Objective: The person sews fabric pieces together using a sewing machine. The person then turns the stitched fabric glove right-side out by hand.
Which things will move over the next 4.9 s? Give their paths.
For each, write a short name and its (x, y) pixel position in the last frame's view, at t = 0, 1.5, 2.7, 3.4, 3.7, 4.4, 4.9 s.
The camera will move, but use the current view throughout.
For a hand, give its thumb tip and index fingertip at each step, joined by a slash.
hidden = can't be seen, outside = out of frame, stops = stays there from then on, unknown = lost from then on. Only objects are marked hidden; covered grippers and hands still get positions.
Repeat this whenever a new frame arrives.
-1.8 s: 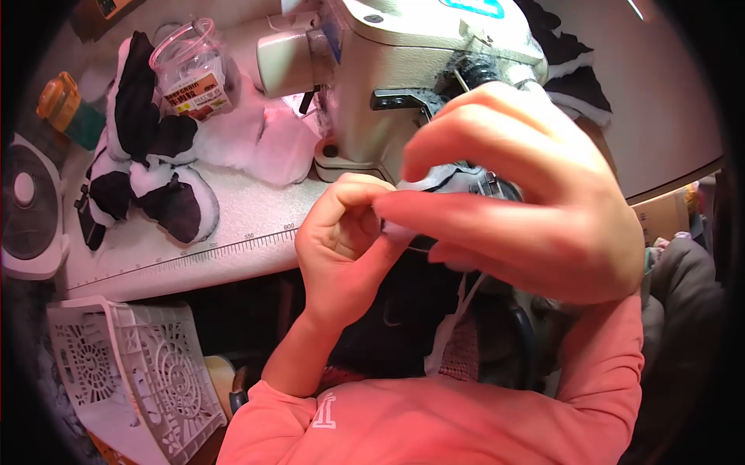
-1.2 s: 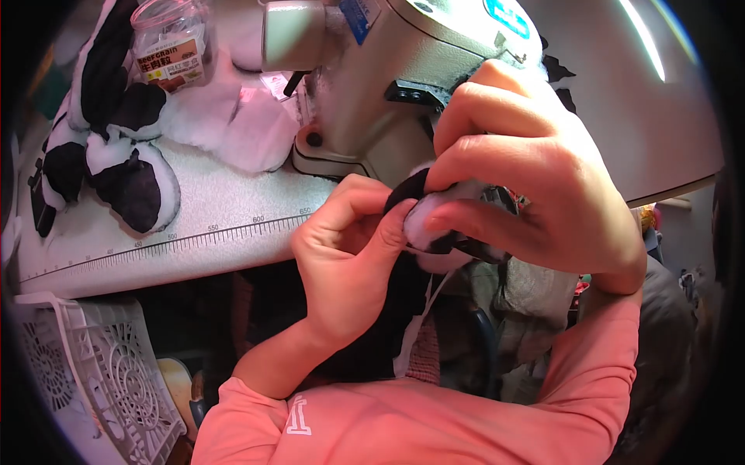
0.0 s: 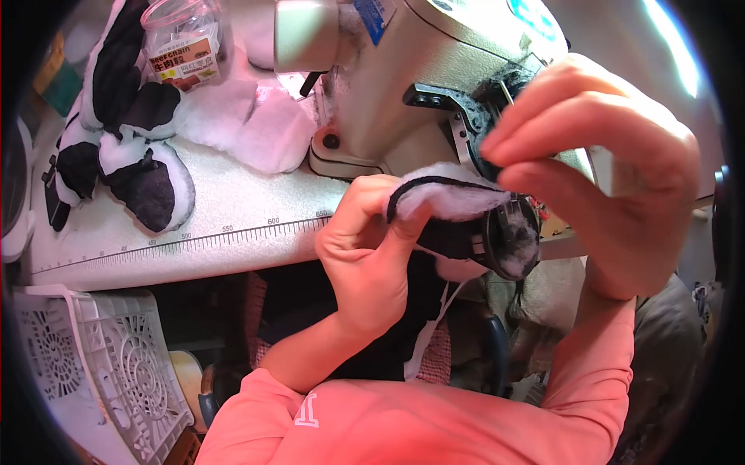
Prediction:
black glove with white fleece lining: (451, 215) (462, 208) (441, 207) (441, 208) (438, 209) (392, 200) (413, 229)
left hand: (422, 211)/(414, 200) (453, 214)/(475, 192) (449, 207)/(479, 186) (453, 202)/(475, 190) (451, 203)/(471, 190) (423, 228)/(443, 205) (453, 215)/(458, 200)
right hand: (503, 171)/(506, 146) (457, 258)/(454, 216) (381, 274)/(385, 242) (393, 269)/(396, 245) (396, 269)/(398, 245) (381, 266)/(394, 232) (393, 278)/(407, 243)

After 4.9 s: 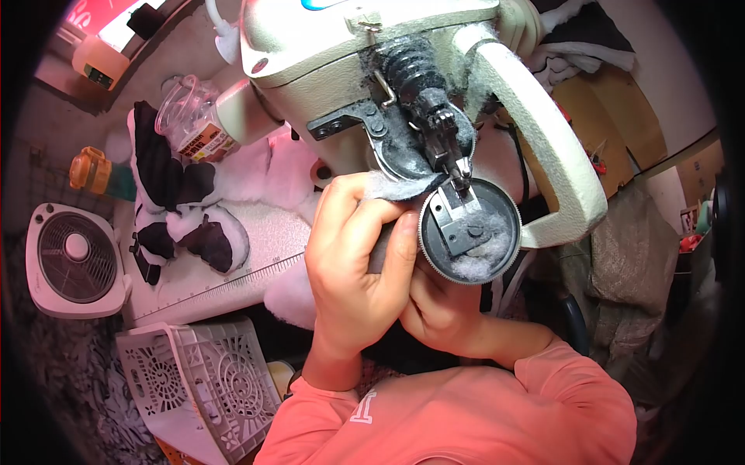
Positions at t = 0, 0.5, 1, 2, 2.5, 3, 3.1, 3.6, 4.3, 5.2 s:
black glove with white fleece lining: (382, 238) (387, 242) (413, 230) (388, 246) (385, 233) (403, 259) (400, 265) (363, 277) (299, 320) (329, 303)
left hand: (406, 219)/(404, 203) (420, 211)/(416, 199) (395, 201)/(386, 193) (368, 249)/(357, 240) (362, 234)/(345, 233) (382, 227)/(369, 202) (367, 224)/(343, 194) (333, 229)/(331, 233) (302, 296)/(276, 290) (294, 258)/(313, 262)
right hand: (394, 282)/(391, 250) (389, 285)/(386, 257) (388, 294)/(384, 274) (377, 284)/(384, 279) (372, 280)/(376, 258) (419, 274)/(478, 214) (465, 271)/(547, 231) (397, 276)/(381, 234) (312, 362)/(265, 294) (337, 322)/(294, 307)

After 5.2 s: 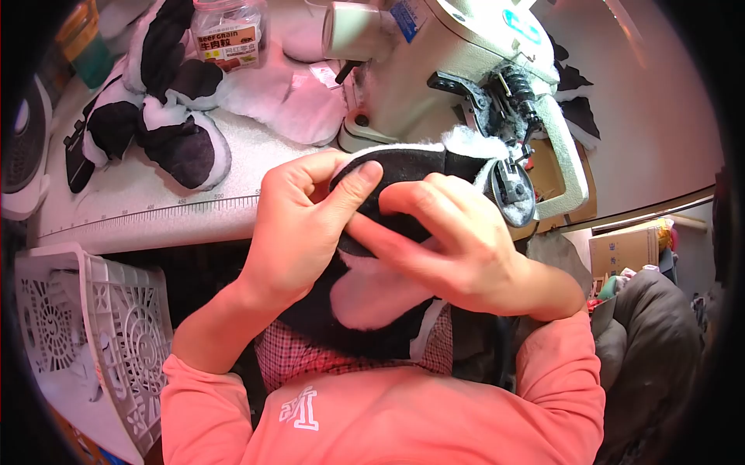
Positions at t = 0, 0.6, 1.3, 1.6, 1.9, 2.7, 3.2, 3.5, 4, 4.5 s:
black glove with white fleece lining: (402, 223) (413, 269) (407, 248) (410, 246) (413, 233) (434, 232) (445, 236) (445, 235) (442, 257) (448, 217)
left hand: (378, 168)/(385, 182) (364, 186)/(376, 186) (386, 204)/(371, 192) (371, 209)/(360, 195) (369, 155)/(362, 67) (420, 181)/(425, 165) (442, 181)/(439, 166) (443, 180)/(437, 168) (438, 177)/(444, 163) (440, 172)/(436, 163)
right hand: (392, 249)/(367, 218) (401, 210)/(430, 204) (439, 205)/(435, 189) (436, 184)/(435, 163) (425, 189)/(430, 168) (467, 197)/(471, 184) (478, 185)/(483, 170) (477, 187)/(482, 174) (492, 176)/(499, 158) (588, 183)/(592, 171)

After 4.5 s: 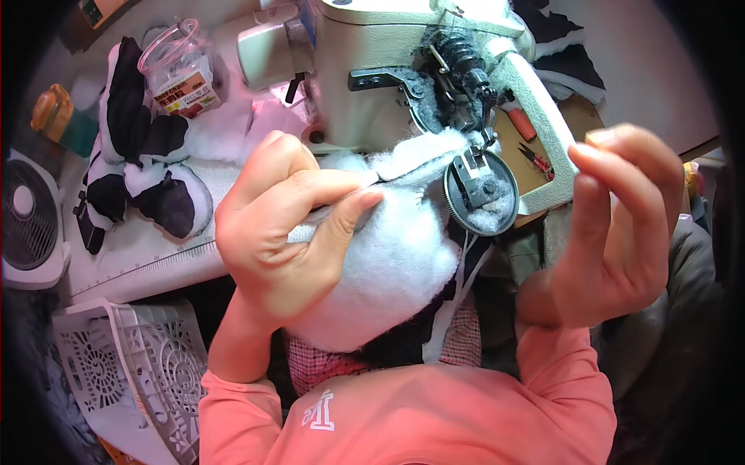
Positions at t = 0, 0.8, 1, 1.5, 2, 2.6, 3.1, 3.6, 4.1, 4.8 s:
black glove with white fleece lining: (384, 244) (411, 212) (417, 206) (500, 153) (482, 148) (507, 172) (451, 252) (452, 260) (461, 259) (426, 279)
left hand: (371, 191)/(355, 186) (431, 164)/(431, 149) (430, 165)/(435, 148) (434, 159)/(435, 146) (420, 181)/(418, 161) (449, 165)/(449, 147) (426, 175)/(420, 165) (433, 174)/(435, 162) (432, 189)/(432, 170) (401, 273)/(396, 245)
right hand: (569, 170)/(572, 152) (398, 272)/(397, 234) (409, 221)/(421, 184) (471, 211)/(487, 195) (500, 200)/(505, 185) (521, 189)/(540, 172) (434, 223)/(450, 188) (452, 209)/(464, 187) (472, 214)/(465, 165) (435, 298)/(443, 272)

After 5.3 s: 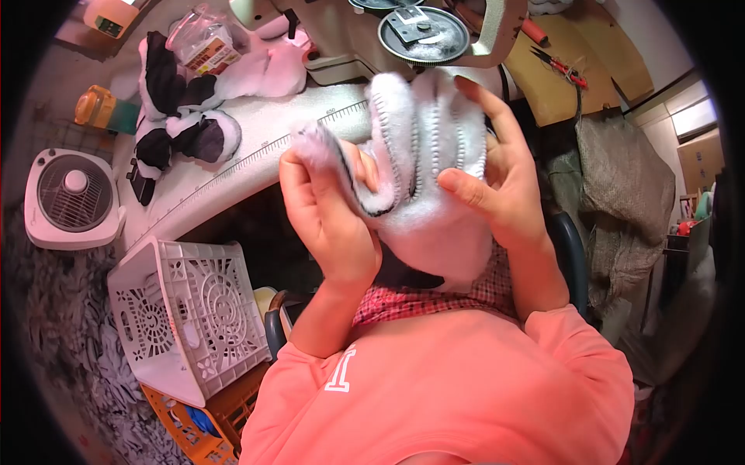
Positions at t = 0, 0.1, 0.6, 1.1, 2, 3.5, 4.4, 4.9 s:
black glove with white fleece lining: (419, 186) (414, 190) (411, 191) (404, 199) (391, 197) (329, 163) (356, 163) (391, 261)
left hand: (315, 154)/(337, 154) (333, 188)/(310, 146) (367, 168)/(346, 132) (358, 166)/(356, 141) (333, 125)/(338, 122) (339, 213)/(305, 192) (318, 181)/(295, 186) (374, 328)/(365, 291)
right hand: (440, 179)/(455, 88) (434, 188)/(473, 79) (432, 177)/(489, 73) (422, 205)/(476, 77) (418, 168)/(415, 157) (332, 219)/(345, 174) (397, 186)/(399, 163) (410, 208)/(426, 200)

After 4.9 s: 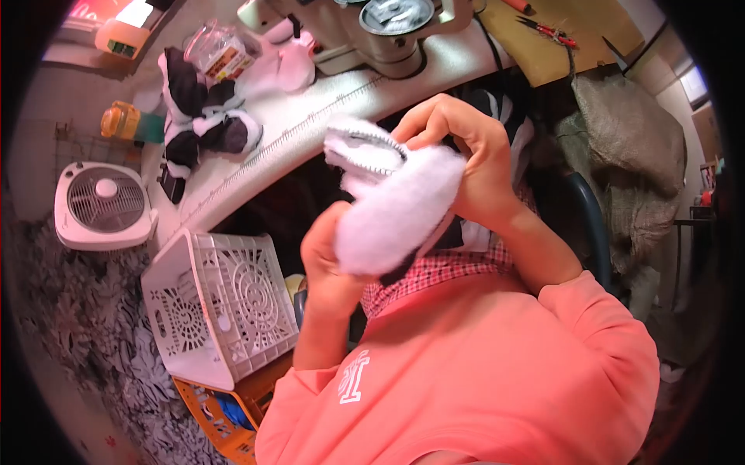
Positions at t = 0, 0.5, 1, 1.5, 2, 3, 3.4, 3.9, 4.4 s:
black glove with white fleece lining: (390, 198) (327, 219) (295, 231) (294, 224) (310, 215) (311, 223) (318, 210) (322, 207) (314, 231)
left hand: (377, 258)/(368, 225) (325, 246)/(306, 212) (304, 256)/(300, 270) (289, 255)/(290, 262) (306, 215)/(288, 209) (293, 215)/(267, 196) (312, 215)/(289, 208) (324, 224)/(301, 214) (302, 207)/(288, 199)
right hand: (406, 155)/(417, 144) (357, 221)/(345, 169) (310, 218)/(272, 200) (310, 206)/(308, 191) (309, 230)/(299, 155) (315, 242)/(299, 162) (323, 223)/(303, 154) (336, 188)/(328, 174) (303, 261)/(287, 195)

